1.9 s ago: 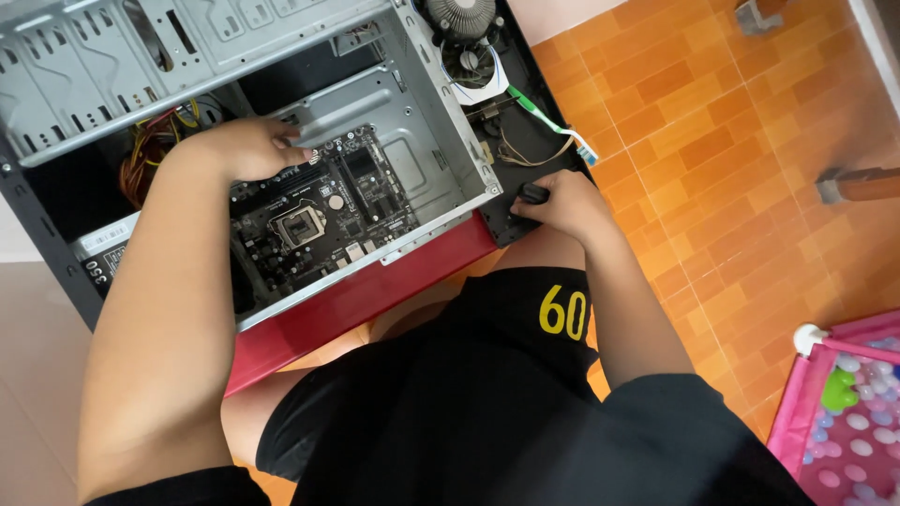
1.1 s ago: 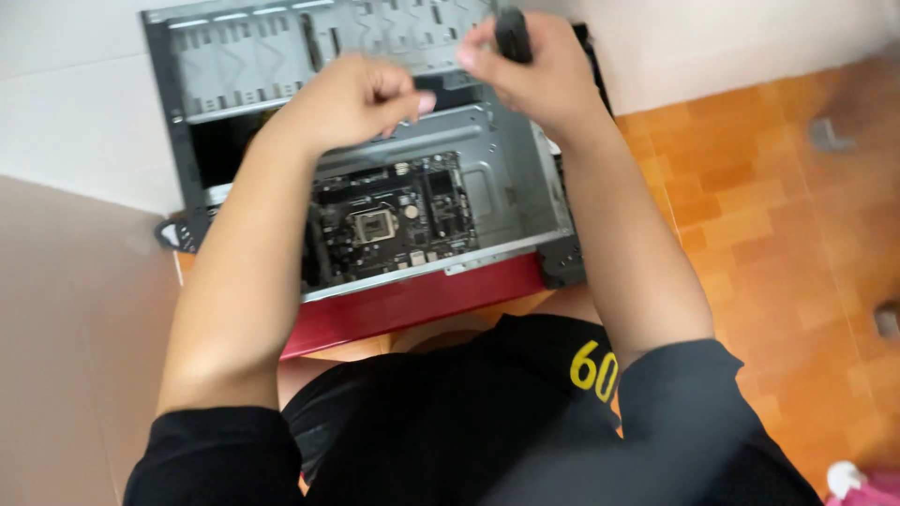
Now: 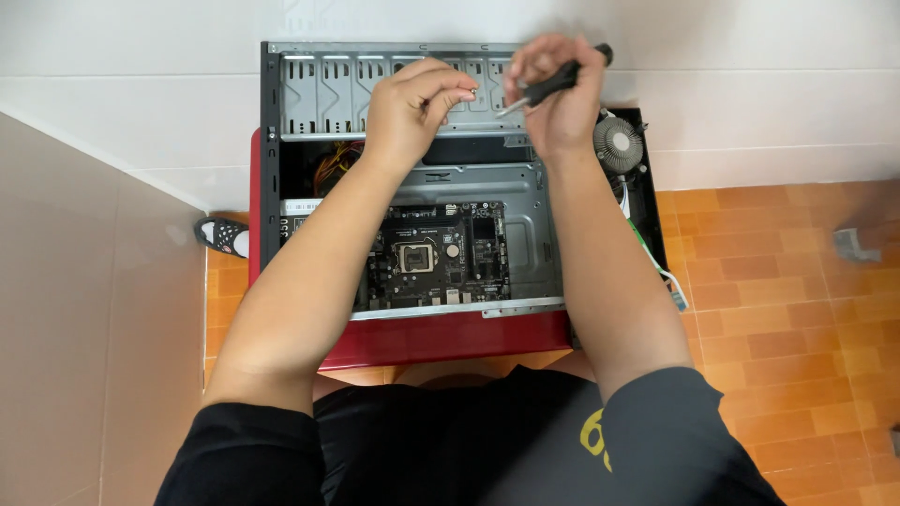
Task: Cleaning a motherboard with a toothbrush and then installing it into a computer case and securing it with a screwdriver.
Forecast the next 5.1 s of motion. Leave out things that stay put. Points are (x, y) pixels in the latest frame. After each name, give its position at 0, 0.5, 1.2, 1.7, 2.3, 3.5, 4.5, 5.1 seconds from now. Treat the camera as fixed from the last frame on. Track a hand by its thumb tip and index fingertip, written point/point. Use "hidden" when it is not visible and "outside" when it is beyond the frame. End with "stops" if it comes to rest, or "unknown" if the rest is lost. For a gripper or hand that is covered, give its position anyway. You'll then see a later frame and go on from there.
black-handled screwdriver: (554, 82) (547, 74) (531, 75) (536, 108) (492, 160) (477, 185) stops
small silver screw: (472, 91) (477, 87) (463, 72) (475, 104) hidden hidden hidden hidden
left hand: (469, 91)/(474, 84) (470, 88)/(470, 84) (459, 75)/(460, 67) (468, 106)/(473, 96) (443, 212)/(442, 203) (436, 211)/(439, 213) stops
right hand: (572, 40)/(531, 55) (579, 41)/(539, 66) (504, 81)/(499, 59) (512, 109)/(499, 91) (474, 178)/(468, 168) (465, 207)/(465, 205) stops

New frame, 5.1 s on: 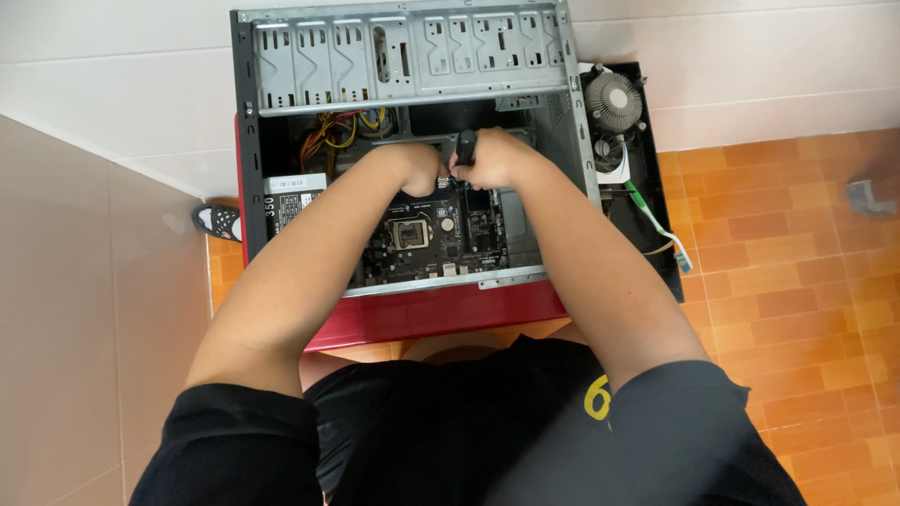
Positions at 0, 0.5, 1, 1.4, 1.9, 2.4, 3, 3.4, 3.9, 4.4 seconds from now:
left hand: (426, 182)/(437, 186) (426, 181)/(437, 184) (425, 179)/(432, 182) (425, 181)/(429, 182) (425, 181)/(426, 181) (425, 181)/(424, 180) (423, 184)/(421, 182) (424, 183)/(420, 181) stops
right hand: (456, 171)/(456, 174) (454, 174)/(457, 177) (453, 142)/(451, 154) (454, 133)/(455, 130) (461, 135)/(467, 135) (459, 136)/(458, 128) (456, 138)/(459, 133) (449, 137)/(455, 132) (448, 146)/(456, 143) (446, 148)/(447, 140)

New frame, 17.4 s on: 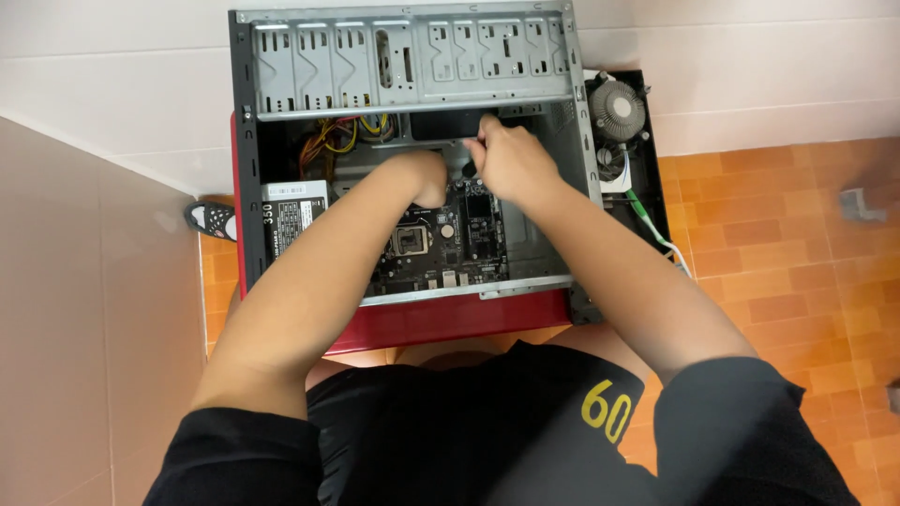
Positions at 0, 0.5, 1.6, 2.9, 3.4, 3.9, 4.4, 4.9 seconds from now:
black-handled screwdriver: (471, 167) hidden hidden (467, 171) (492, 150) (769, 256) (658, 280) (636, 280)
left hand: (431, 195)/(426, 190) (432, 194)/(426, 190) (431, 192)/(427, 189) (433, 193)/(427, 187) (425, 189)/(425, 189) (422, 193)/(444, 183) (424, 195)/(437, 186) (426, 195)/(433, 184)
right hand: (471, 142)/(485, 144) (465, 159)/(466, 147) (471, 161)/(470, 145) (471, 145)/(477, 144) (496, 149)/(501, 140) (843, 243)/(800, 236) (638, 289)/(642, 278) (627, 283)/(618, 267)

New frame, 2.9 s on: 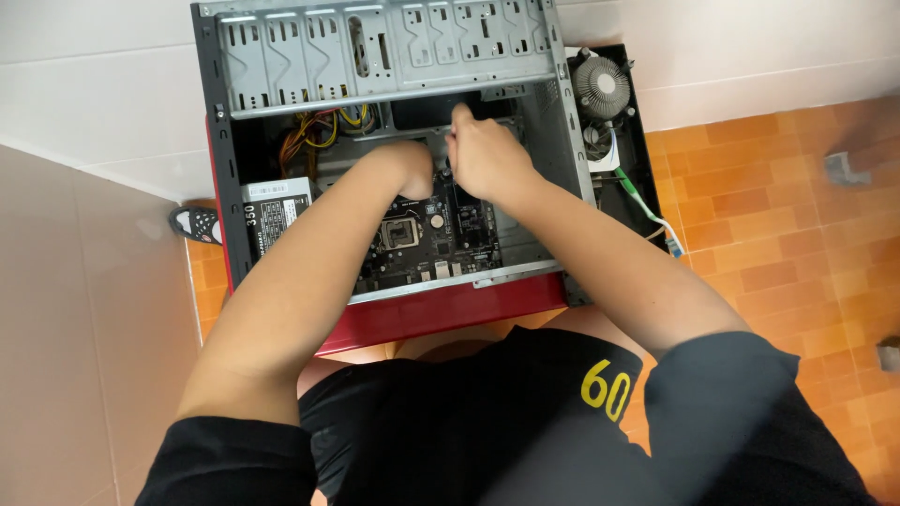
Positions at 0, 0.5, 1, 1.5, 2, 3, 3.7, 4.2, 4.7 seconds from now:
black-handled screwdriver: (450, 164) (473, 142) (755, 234) (648, 264) (626, 265) (608, 242) (609, 239) (607, 236) (696, 234)
right hand: (452, 138)/(459, 136) (476, 140)/(482, 131) (827, 217)/(785, 212) (629, 273)/(632, 263) (617, 268)/(608, 253) (606, 247)/(599, 228) (598, 236)/(599, 232) (600, 236)/(600, 230) (671, 223)/(670, 214)

